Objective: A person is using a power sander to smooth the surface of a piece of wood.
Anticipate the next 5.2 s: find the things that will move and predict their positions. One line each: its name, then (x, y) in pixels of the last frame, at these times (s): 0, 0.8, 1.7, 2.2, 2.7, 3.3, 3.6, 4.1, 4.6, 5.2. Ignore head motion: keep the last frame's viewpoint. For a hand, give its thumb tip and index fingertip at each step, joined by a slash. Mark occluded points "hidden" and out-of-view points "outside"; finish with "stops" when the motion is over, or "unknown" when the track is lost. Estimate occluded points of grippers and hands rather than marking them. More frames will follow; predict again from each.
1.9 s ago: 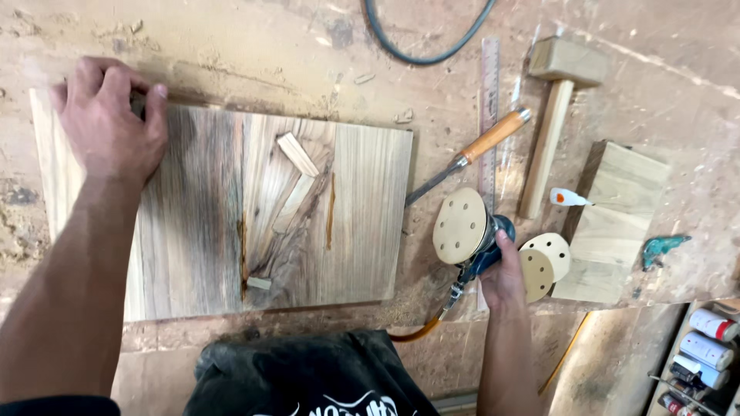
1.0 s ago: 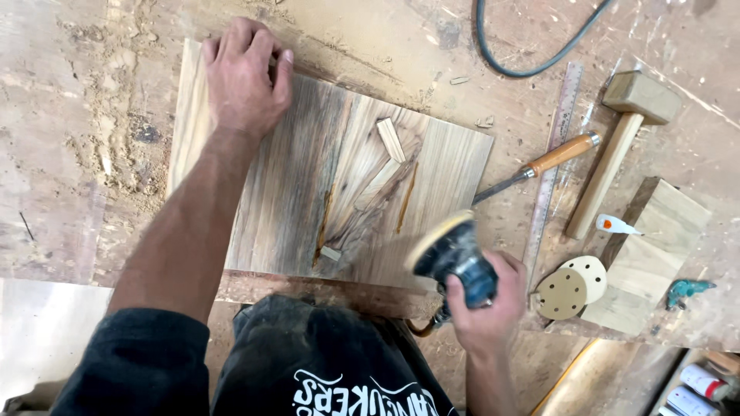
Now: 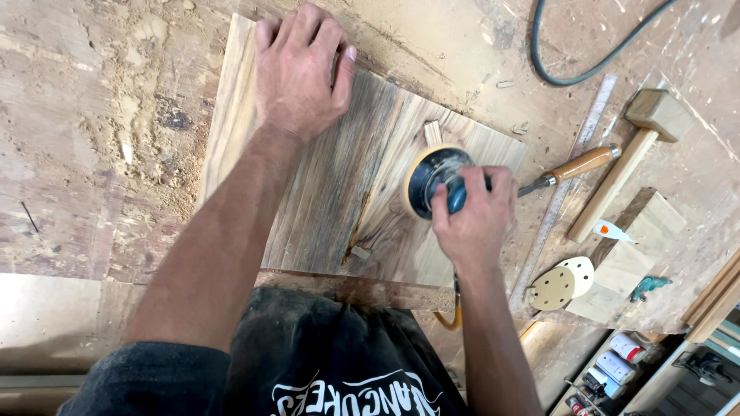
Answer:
blue and black orbital sander with orange air hose: (446, 185) (454, 194) (461, 173) (459, 160) (445, 166) (449, 173) (441, 173) (473, 154) (463, 168) (447, 214)
left hand: (349, 51)/(336, 49) (334, 75)/(317, 47) (320, 72)/(321, 71) (322, 83)/(308, 45) (292, 78)/(276, 83) (315, 97)/(303, 39) (296, 90)/(298, 38) (321, 125)/(295, 47) (314, 142)/(293, 67) (292, 151)/(277, 81)
right hand: (439, 186)/(461, 176) (449, 191)/(466, 183) (458, 165)/(478, 158) (463, 149)/(479, 147) (447, 160)/(465, 149) (447, 164)/(466, 156) (431, 164)/(454, 152) (473, 129)/(501, 117) (454, 159)/(480, 140) (440, 211)/(459, 203)

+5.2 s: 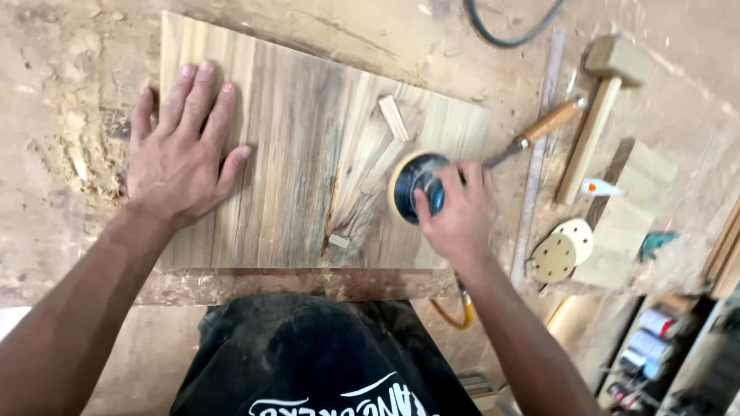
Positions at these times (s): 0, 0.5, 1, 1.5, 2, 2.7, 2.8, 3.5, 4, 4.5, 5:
blue and black orbital sander with orange air hose: (424, 190) (431, 159) (423, 174) (434, 175) (410, 178) (409, 161) (415, 153) (420, 194) (420, 194) (435, 154) (456, 136)
left hand: (252, 144)/(230, 81) (251, 152)/(238, 89) (248, 142)/(237, 81) (247, 147)/(238, 86) (247, 146)/(237, 83) (245, 144)/(237, 87) (249, 145)/(241, 87) (244, 144)/(241, 99) (240, 154)/(237, 107) (247, 145)/(237, 96) (247, 153)/(238, 103)
right hand: (417, 188)/(435, 178) (428, 154)/(447, 142) (422, 171)/(437, 159) (441, 163)/(451, 158) (407, 178)/(424, 160) (405, 159)/(423, 141) (414, 145)/(431, 133) (411, 196)/(425, 187) (409, 202)/(419, 195) (422, 161)/(440, 144) (445, 127)/(466, 111)

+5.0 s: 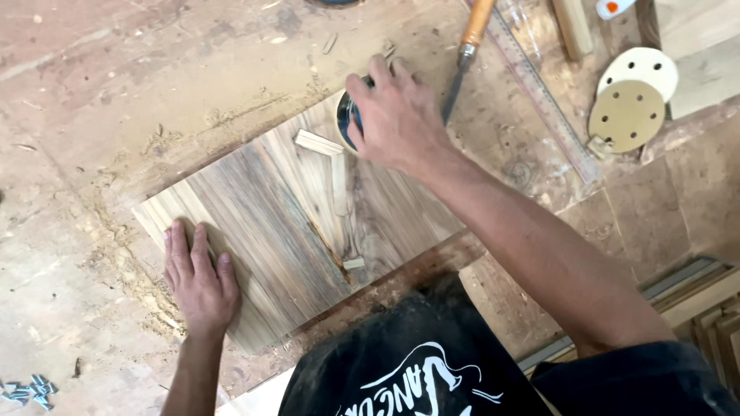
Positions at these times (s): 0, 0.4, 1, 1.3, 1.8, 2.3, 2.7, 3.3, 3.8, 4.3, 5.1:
blue and black orbital sander with orange air hose: (368, 116) (387, 155) (357, 113) (332, 122) (327, 145) (324, 144) (332, 129) (322, 143) (339, 153) (346, 138) (334, 129)
left hand: (227, 255)/(200, 227) (226, 260)/(195, 230) (221, 263)/(195, 233) (218, 262)/(195, 232) (217, 264)/(196, 234) (211, 266)/(191, 232) (213, 260)/(195, 229) (216, 262)/(194, 231) (211, 262)/(188, 230) (213, 262)/(192, 232) (218, 244)/(194, 227)
right hand: (350, 119)/(359, 88) (372, 158)/(370, 139) (342, 110)/(344, 81) (317, 122)/(315, 96) (314, 158)/(315, 125) (315, 140)/(320, 119) (323, 113)/(327, 100) (319, 136)/(314, 121) (336, 152)/(337, 133) (342, 134)/(343, 114) (320, 119)/(326, 103)

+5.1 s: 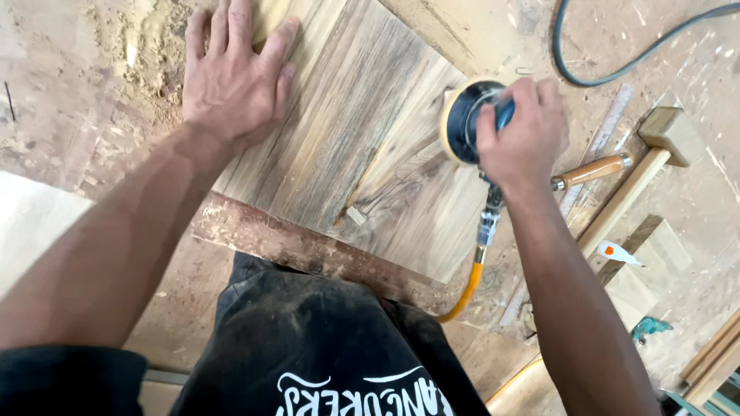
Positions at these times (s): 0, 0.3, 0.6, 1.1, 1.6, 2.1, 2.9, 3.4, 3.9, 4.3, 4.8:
blue and black orbital sander with orange air hose: (482, 121) (487, 113) (472, 137) (462, 173) (455, 179) (457, 171) (504, 150) (484, 174) (501, 162) (499, 144) (505, 121)
left hand: (296, 66)/(290, 21) (287, 55)/(278, 61) (298, 50)/(294, 24) (299, 62)/(291, 20) (284, 62)/(282, 22) (298, 58)/(282, 20) (287, 63)/(285, 22) (289, 65)/(285, 17) (367, 49)/outside (369, 41)/outside (367, 37)/outside
right hand: (486, 103)/(505, 102) (485, 99)/(502, 93) (469, 128)/(487, 118) (424, 178)/(439, 157) (432, 180)/(433, 188) (436, 166)/(440, 173) (483, 152)/(483, 152) (481, 171)/(494, 160) (513, 152)/(531, 153) (511, 127)/(535, 127) (511, 109)/(534, 111)

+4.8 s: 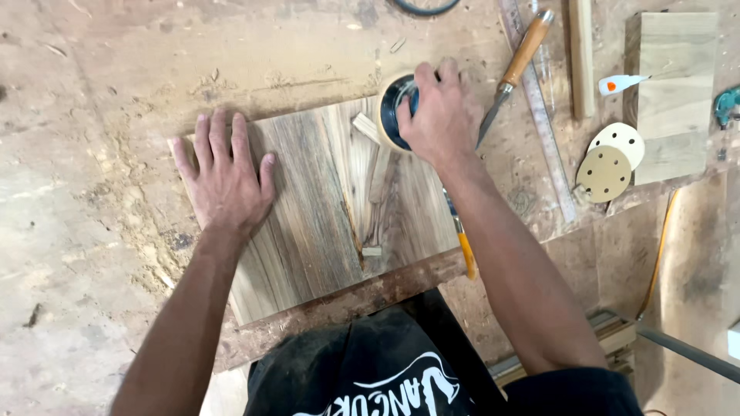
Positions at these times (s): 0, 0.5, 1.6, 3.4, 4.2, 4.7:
blue and black orbital sander with orange air hose: (408, 112) (405, 148) (428, 189) (412, 137) (397, 125) (397, 139)
right hand: (404, 101)/(422, 87) (394, 145)/(404, 125) (425, 196)/(433, 175) (410, 127)/(420, 113) (395, 119)/(405, 104) (394, 134)/(402, 118)

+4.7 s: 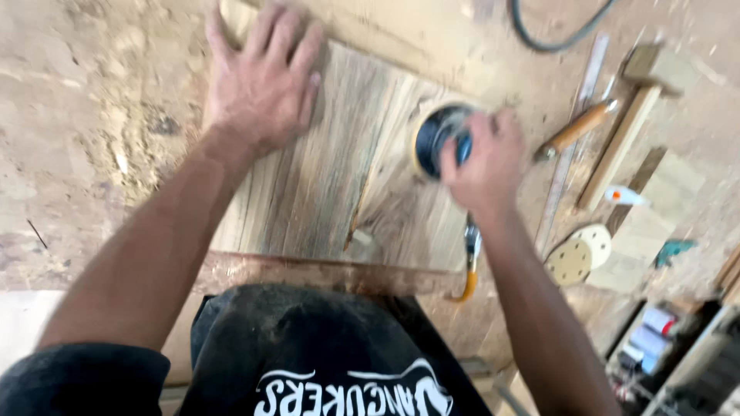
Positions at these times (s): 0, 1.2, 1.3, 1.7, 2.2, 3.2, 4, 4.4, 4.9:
blue and black orbital sander with orange air hose: (449, 143) (461, 128) (447, 172) (472, 146) (479, 149) (484, 150) (458, 140) (426, 239) (458, 151)
left hand: (319, 81)/(317, 29) (301, 87)/(297, 27) (291, 71)/(278, 14) (277, 63)/(271, 9) (271, 57)/(268, 6) (274, 61)/(263, 3) (270, 74)/(264, 15) (268, 67)/(261, 15) (272, 65)/(258, 9)
right hand: (449, 136)/(465, 125) (454, 124)/(477, 108) (439, 172)/(453, 154) (458, 145)/(470, 131) (472, 140)/(483, 115) (474, 144)/(489, 117) (450, 130)/(467, 102) (417, 242)/(426, 231) (451, 148)/(469, 132)

